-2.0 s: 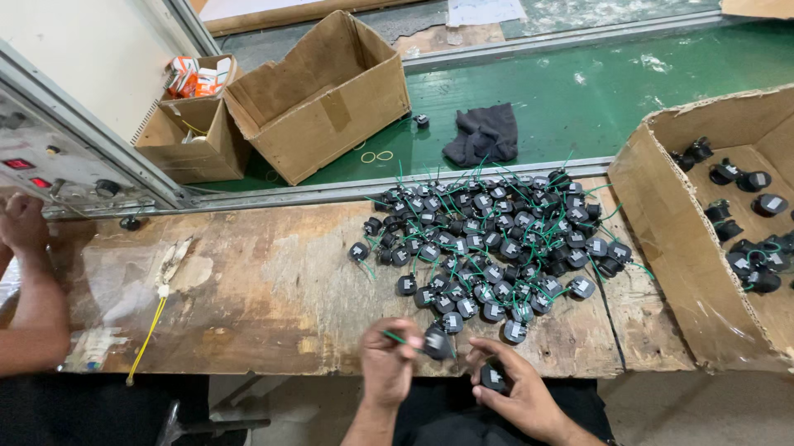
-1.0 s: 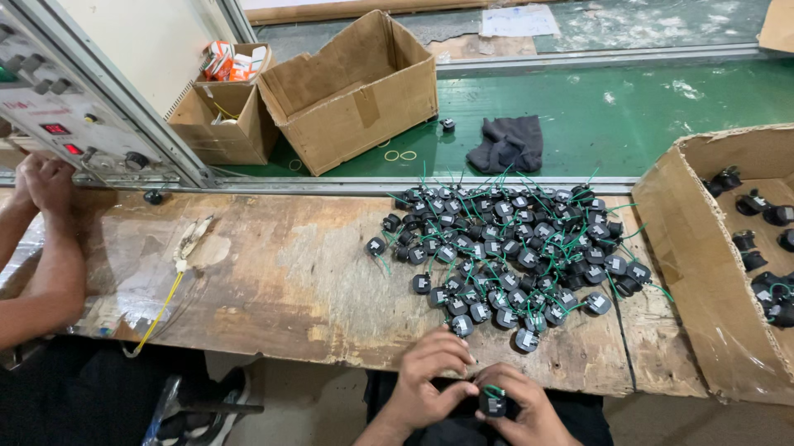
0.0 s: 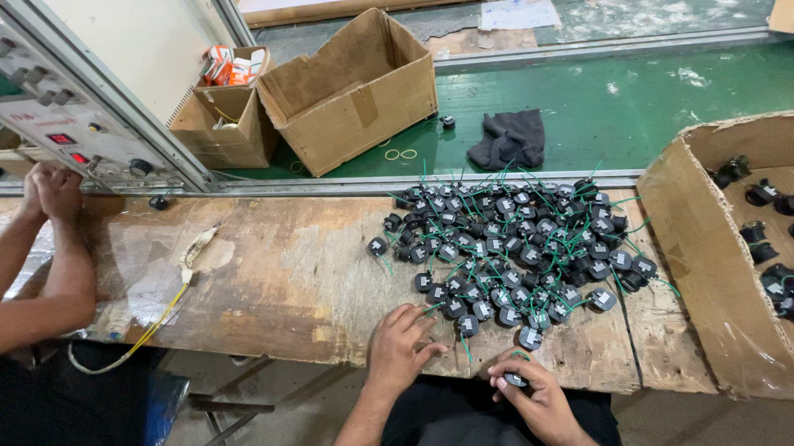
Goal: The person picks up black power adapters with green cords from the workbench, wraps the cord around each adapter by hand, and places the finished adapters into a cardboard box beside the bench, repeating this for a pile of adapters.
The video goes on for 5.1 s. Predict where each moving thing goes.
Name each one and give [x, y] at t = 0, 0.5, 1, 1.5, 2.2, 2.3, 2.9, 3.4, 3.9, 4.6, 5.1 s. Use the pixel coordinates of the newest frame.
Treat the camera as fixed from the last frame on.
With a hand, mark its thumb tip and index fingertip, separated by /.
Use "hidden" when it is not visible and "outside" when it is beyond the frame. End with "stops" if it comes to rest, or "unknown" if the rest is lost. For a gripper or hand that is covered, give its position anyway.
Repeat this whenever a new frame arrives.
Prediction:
black adapter with green cord: [408, 333] [374, 325] [487, 392] [495, 400] [515, 397] [510, 396] [520, 398] [510, 398] [509, 407] [540, 372] [535, 382]
black adapter with green cord: [466, 326] [466, 326] [466, 326] [466, 326] [466, 326] [466, 340] [413, 319] [491, 382] [490, 384] [532, 343] [521, 353]
black adapter with green cord: [423, 282] [423, 282] [423, 282] [423, 282] [423, 282] [423, 282] [423, 282] [423, 282] [423, 282] [412, 329] [492, 369]
left hand: [443, 349]/[430, 320] [362, 323]/[369, 318] [474, 380]/[475, 373] [431, 347]/[425, 335] [427, 342]/[419, 315] [457, 351]/[441, 322] [404, 318]/[385, 289] [483, 366]/[479, 357] [470, 374]/[452, 366] [404, 323]/[397, 309] [474, 368]/[470, 359]
right hand: [499, 381]/[492, 375] [492, 382]/[490, 355] [470, 408]/[473, 385] [467, 411]/[484, 392] [477, 403]/[500, 390] [474, 403]/[497, 391] [484, 404]/[508, 393] [477, 407]/[476, 377] [475, 418]/[478, 381] [523, 369]/[513, 336] [505, 384]/[503, 348]

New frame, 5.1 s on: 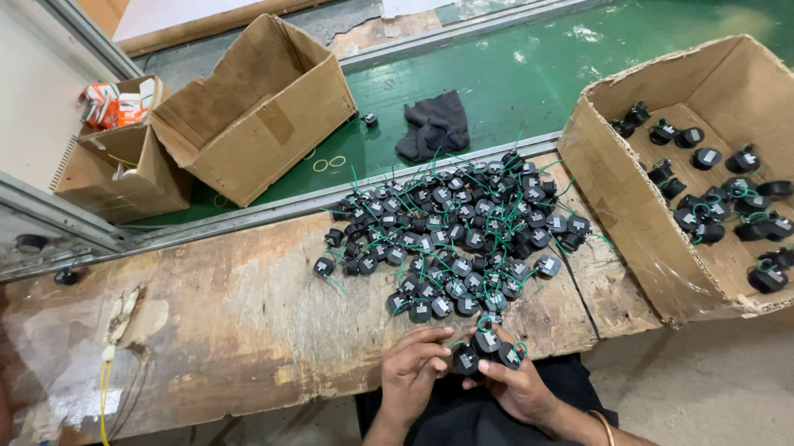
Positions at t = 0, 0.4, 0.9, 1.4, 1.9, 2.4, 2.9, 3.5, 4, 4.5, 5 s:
black adapter with green cord: [510, 356] [508, 360] [512, 353] [511, 345] [512, 350] [519, 351] [742, 320] hidden hidden hidden hidden
black adapter with green cord: [486, 341] [487, 348] [495, 340] [496, 326] [497, 333] [503, 335] [718, 296] hidden hidden hidden hidden
black adapter with green cord: [465, 359] [465, 369] [475, 360] [471, 333] [469, 339] [478, 338] [690, 298] hidden hidden hidden hidden
black adapter with green cord: [397, 304] [397, 304] [372, 309] [426, 376] [476, 373] [476, 372] [673, 336] hidden hidden hidden hidden
black adapter with green cord: [419, 311] [419, 311] [419, 311] [419, 311] [419, 311] [419, 311] [419, 311] [422, 313] [398, 316] [478, 360] [481, 371]
left hand: [449, 362]/[443, 354] [406, 338]/[394, 333] [369, 308]/[358, 293] [424, 364]/[425, 358] [460, 372]/[458, 363] [466, 357]/[450, 352] [368, 315]/[359, 301] [413, 320]/[407, 299] [393, 305]/[389, 300] [467, 355]/[465, 346] [339, 286]/[337, 283]
right hand: [484, 366]/[475, 331] [484, 375]/[471, 340] [494, 362]/[476, 330] [492, 351]/[483, 317] [484, 358]/[481, 321] [489, 358]/[490, 319] [682, 339]/[702, 292] [731, 171]/[728, 143] [528, 327]/[529, 275] [477, 367]/[467, 341] [468, 372]/[470, 354]

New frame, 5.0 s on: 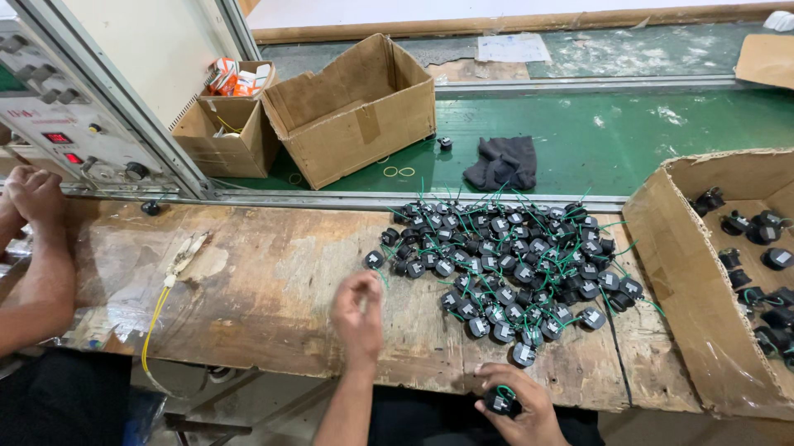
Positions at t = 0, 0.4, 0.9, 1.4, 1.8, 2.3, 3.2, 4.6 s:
black adapter with green cord: [373, 260] [384, 278] [354, 297] [502, 380] [482, 393] [478, 409] hidden hidden
black adapter with green cord: hidden hidden hidden [411, 270] [411, 270] [395, 285] [486, 383] [528, 414]
black adapter with green cord: hidden hidden hidden hidden hidden [419, 279] [419, 279] [406, 291]
left hand: [378, 283]/[376, 280] [383, 289]/[374, 273] [348, 283]/[354, 272] [480, 372]/[488, 363] [469, 366]/[453, 362] [401, 286]/[390, 271] [465, 367]/[480, 353] [405, 292]/[407, 288]
right hand: [478, 405]/[486, 387] [476, 402]/[474, 379] [481, 393]/[481, 362] [483, 394]/[481, 364] [472, 404]/[479, 376] [464, 424]/[454, 415] [468, 407]/[474, 358] [492, 413]/[500, 399]

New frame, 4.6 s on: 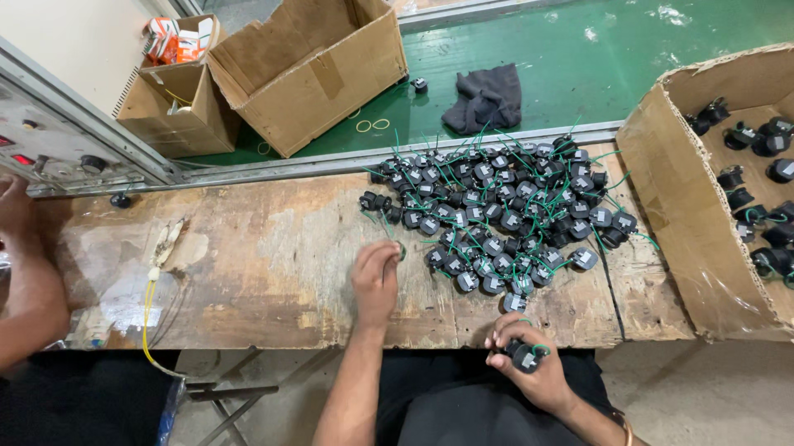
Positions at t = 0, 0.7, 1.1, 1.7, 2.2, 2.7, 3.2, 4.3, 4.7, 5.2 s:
black adapter with green cord: [525, 357] [517, 353] [535, 353] [532, 339] [532, 348] [549, 340] [544, 337] [535, 339] [534, 365] outside
black adapter with green cord: [396, 251] [491, 337] [507, 343] [514, 318] [516, 326] [538, 324] [534, 322] [525, 324] [524, 339] outside
black adapter with green cord: [393, 213] [393, 213] [393, 213] [403, 254] [486, 333] [516, 337] [510, 335] [498, 318] [492, 330] [773, 265]
black adapter with green cord: [368, 201] [368, 201] [368, 201] [368, 201] [368, 201] [368, 201] [371, 205] [494, 342] [483, 354] [758, 284]
left hand: [396, 252]/[397, 249] [485, 343]/[469, 331] [414, 257]/[412, 254] [388, 248]/[387, 241] [479, 335]/[465, 327] [338, 200]/[332, 195] [365, 205]/[358, 199] [481, 318]/[479, 307] [487, 338]/[463, 331] [355, 264]/[355, 235]
right hand: [491, 358]/[499, 344] [482, 359]/[491, 327] [505, 363]/[503, 326] [509, 340]/[501, 306] [494, 347]/[503, 313] [536, 342]/[519, 311] [530, 340]/[512, 307] [508, 343]/[510, 305] [497, 358]/[511, 327] [775, 306]/outside

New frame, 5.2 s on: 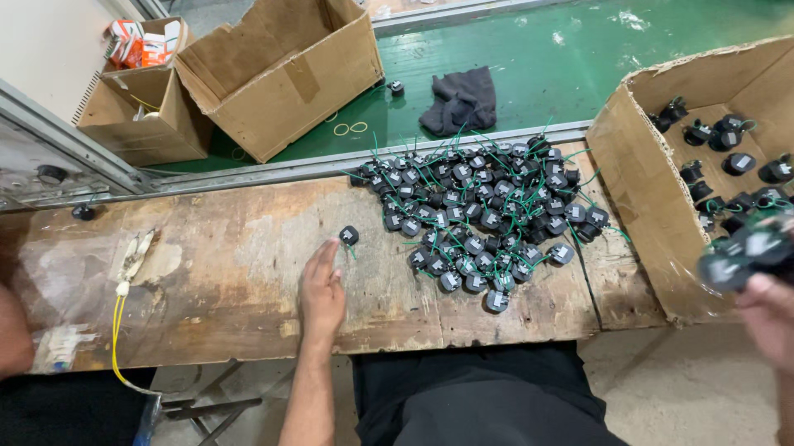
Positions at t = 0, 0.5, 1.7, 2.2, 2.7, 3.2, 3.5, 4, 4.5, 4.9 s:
black adapter with green cord: [349, 235] [343, 268] [481, 354] hidden hidden hidden hidden hidden hidden hidden
black adapter with green cord: [418, 259] [418, 259] [395, 266] [478, 338] [478, 350] [493, 331] hidden hidden hidden hidden
black adapter with green cord: [449, 281] [449, 281] [449, 281] [449, 281] [449, 282] [387, 292] [473, 332] [470, 342] [480, 335] [493, 333]
left hand: [337, 269]/[337, 239] [329, 260]/[323, 251] [386, 260]/[388, 249] [461, 329]/[463, 321] [447, 287]/[427, 280] [398, 298]/[391, 283] [472, 330]/[470, 316] [443, 332]/[444, 327] [458, 330]/[445, 324] [477, 360]/[492, 348]
right hand: [736, 290]/[758, 252] [744, 200]/[738, 178] [467, 363]/[459, 346] [465, 352]/[461, 324] [460, 359]/[460, 339] [472, 338]/[466, 322] [461, 353]/[465, 317] [461, 367]/[455, 332] [470, 360]/[469, 325] [478, 369]/[482, 322]

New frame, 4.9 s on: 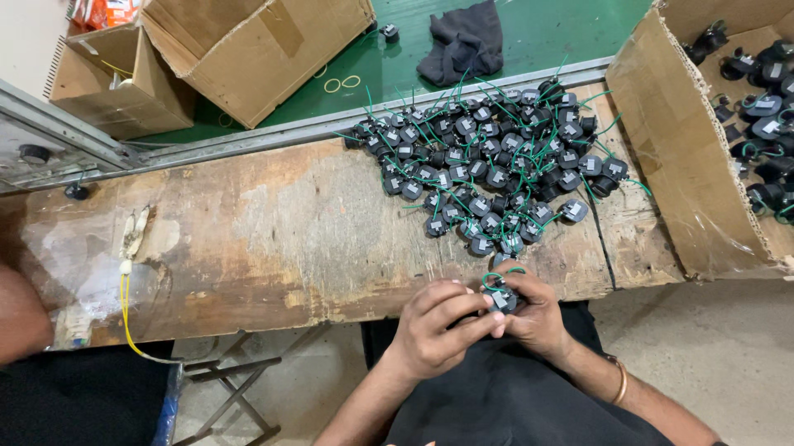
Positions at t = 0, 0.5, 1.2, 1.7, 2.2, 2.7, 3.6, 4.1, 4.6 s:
black adapter with green cord: [500, 299] [497, 305] [492, 318] [527, 291] [521, 302] [525, 307] [495, 327] [546, 292] [523, 292]
black adapter with green cord: [435, 227] [435, 227] [435, 227] [435, 227] [438, 228] [374, 273] [467, 318] [518, 280] [499, 271]
black adapter with green cord: hidden hidden hidden hidden hidden [433, 202] [433, 202] [433, 202] [476, 288]
left hand: [484, 325]/[499, 313] [487, 332]/[493, 317] [475, 341]/[485, 331] [323, 332]/[343, 322] [442, 246]/[438, 220] [386, 264]/[377, 254] [464, 312]/[446, 302] [418, 215]/[410, 195] [460, 267]/[457, 259]
right hand: [486, 331]/[490, 285] [478, 324]/[491, 290] [486, 342]/[483, 301] [525, 316]/[519, 277] [495, 324]/[504, 298] [483, 315]/[504, 301] [461, 339]/[462, 308] [526, 295]/[509, 265] [504, 295]/[492, 258]

